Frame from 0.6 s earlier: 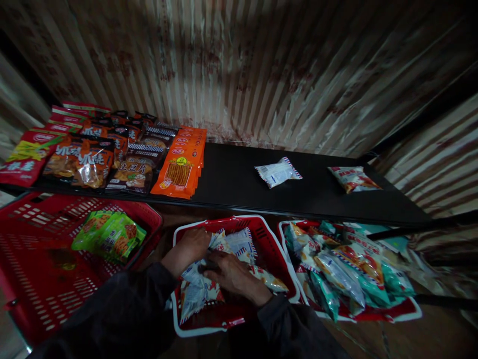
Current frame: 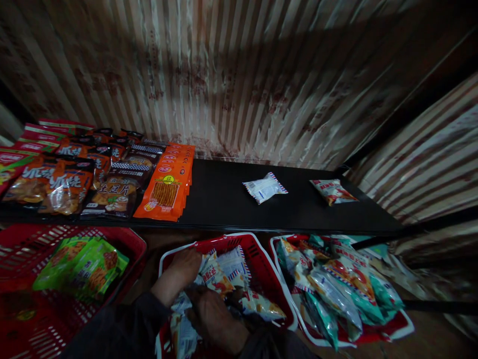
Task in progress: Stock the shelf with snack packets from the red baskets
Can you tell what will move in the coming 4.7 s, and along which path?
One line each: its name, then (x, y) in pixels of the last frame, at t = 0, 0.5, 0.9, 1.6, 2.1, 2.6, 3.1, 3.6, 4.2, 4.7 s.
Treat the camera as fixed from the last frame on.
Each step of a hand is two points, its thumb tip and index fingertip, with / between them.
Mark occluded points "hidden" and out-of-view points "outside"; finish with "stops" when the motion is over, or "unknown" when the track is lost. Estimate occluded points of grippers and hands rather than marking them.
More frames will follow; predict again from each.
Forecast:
white and orange snack packet with striped edges: hidden hidden hidden (211, 272) (198, 279) (205, 278) (208, 274) (201, 283) (199, 287) (199, 287)
white and orange snack packet with striped edges: hidden (197, 305) (221, 283) (222, 299) (225, 310) stops
left hand: (194, 262)/(200, 264) (187, 260)/(191, 262) (187, 257)/(191, 259) (196, 270)/(204, 271) (204, 259)/(210, 262) (209, 252)/(210, 256) (209, 246)/(210, 248) (183, 219)/(191, 217) (153, 209)/(159, 199) (158, 212)/(161, 199)
right hand: (189, 319)/(184, 301) (205, 291)/(199, 284) (226, 266)/(222, 268) (228, 273)/(223, 275) (224, 289)/(217, 276) (211, 306)/(207, 252) (208, 282)/(205, 255) (205, 276)/(203, 267) (201, 227)/(196, 221) (190, 205)/(184, 198)

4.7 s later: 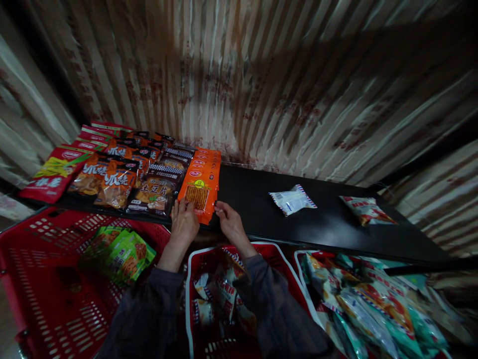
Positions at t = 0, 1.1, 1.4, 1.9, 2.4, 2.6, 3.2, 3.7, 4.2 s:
left hand: (191, 214)/(193, 202) (194, 212)/(193, 203) (194, 212)/(193, 202) (194, 211)/(193, 202) (196, 202)/(193, 192) stops
right hand: (219, 210)/(214, 202) (223, 202)/(219, 196) (219, 200)/(216, 194) (220, 198)/(217, 193) (223, 197)/(218, 192) (222, 196)/(218, 192) (221, 196)/(216, 191) (224, 193)/(219, 189) (222, 187)/(219, 183)

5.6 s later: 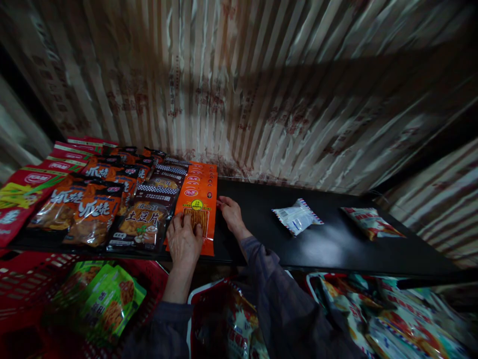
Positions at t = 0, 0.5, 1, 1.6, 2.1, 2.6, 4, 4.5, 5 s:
white and orange snack packet with striped edges: (239, 333) (239, 333) (239, 333) (239, 333) (239, 333) (239, 333) (251, 328) (259, 287) (263, 261)
right hand: (220, 204)/(217, 198) (220, 205)/(216, 198) (221, 203)/(217, 196) (207, 202)/(203, 196) (233, 222)/(228, 209) (278, 286)/(268, 279) (267, 301)/(263, 306) (280, 284)/(263, 270) (289, 282)/(276, 272)

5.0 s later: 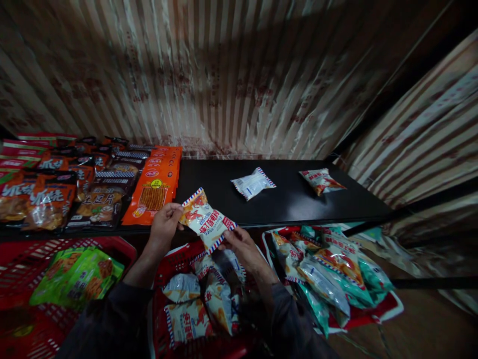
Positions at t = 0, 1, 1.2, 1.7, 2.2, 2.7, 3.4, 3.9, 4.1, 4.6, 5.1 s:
white and orange snack packet with striped edges: (207, 220) (216, 254) (216, 259) (197, 218) (195, 215) (195, 217) (192, 219) (188, 222) (188, 222) (188, 224) (182, 230)
left hand: (186, 208)/(182, 210) (214, 235)/(216, 233) (223, 246)/(224, 240) (192, 207)/(192, 207) (187, 205)/(186, 206) (171, 200)/(173, 204) (168, 199)/(171, 203) (165, 199)/(166, 206) (164, 200)/(166, 207) (168, 201)/(167, 202) (171, 204)/(166, 205)
right hand: (225, 232)/(220, 228) (226, 224)/(221, 227) (223, 225)/(219, 228) (236, 215)/(236, 212) (197, 237)/(199, 234) (197, 240)/(199, 240) (195, 243)/(197, 240) (191, 248)/(193, 248) (189, 248)/(193, 248) (192, 250)/(195, 253) (188, 256)/(192, 257)

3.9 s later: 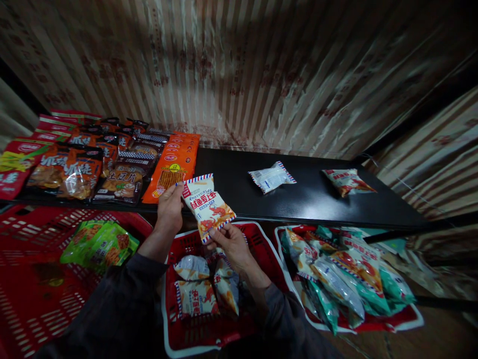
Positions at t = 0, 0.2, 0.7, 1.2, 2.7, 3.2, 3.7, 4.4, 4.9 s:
white and orange snack packet with striped edges: (208, 206) (207, 206) (207, 208) (201, 213) (206, 212) (212, 208) (232, 197) (231, 194) (219, 196)
left hand: (187, 181)/(186, 189) (187, 182)/(186, 190) (190, 184)/(188, 185) (192, 187)/(187, 188) (191, 183)/(190, 187) (197, 185)/(192, 186) (201, 187)/(195, 185) (223, 193)/(221, 186) (222, 194)/(219, 189)
right hand: (210, 230)/(210, 231) (208, 230)/(210, 232) (210, 233)/(211, 237) (206, 237)/(208, 240) (232, 219)/(233, 227) (241, 214)/(239, 218) (260, 207)/(257, 210) (235, 222)/(230, 221) (216, 230)/(211, 227)

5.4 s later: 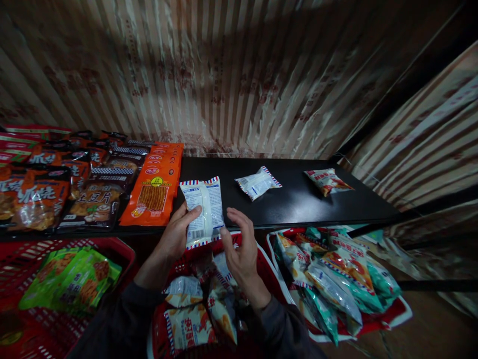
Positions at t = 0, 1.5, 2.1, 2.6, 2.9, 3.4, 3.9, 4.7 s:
white and orange snack packet with striped edges: (203, 211) (205, 209) (206, 207) (211, 212) (223, 227) (228, 228) (236, 224) (218, 205)
left hand: (203, 207)/(203, 198) (193, 196)/(196, 194) (201, 200)/(200, 192) (210, 208)/(207, 198) (223, 223)/(222, 211) (227, 226)/(226, 212) (229, 226)/(229, 216) (215, 211)/(213, 204)
right hand: (224, 231)/(226, 217) (219, 229)/(223, 220) (222, 227)/(226, 218) (240, 218)/(234, 213) (245, 215)/(239, 209) (247, 213)/(243, 211) (255, 210)/(250, 208) (231, 224)/(229, 210)

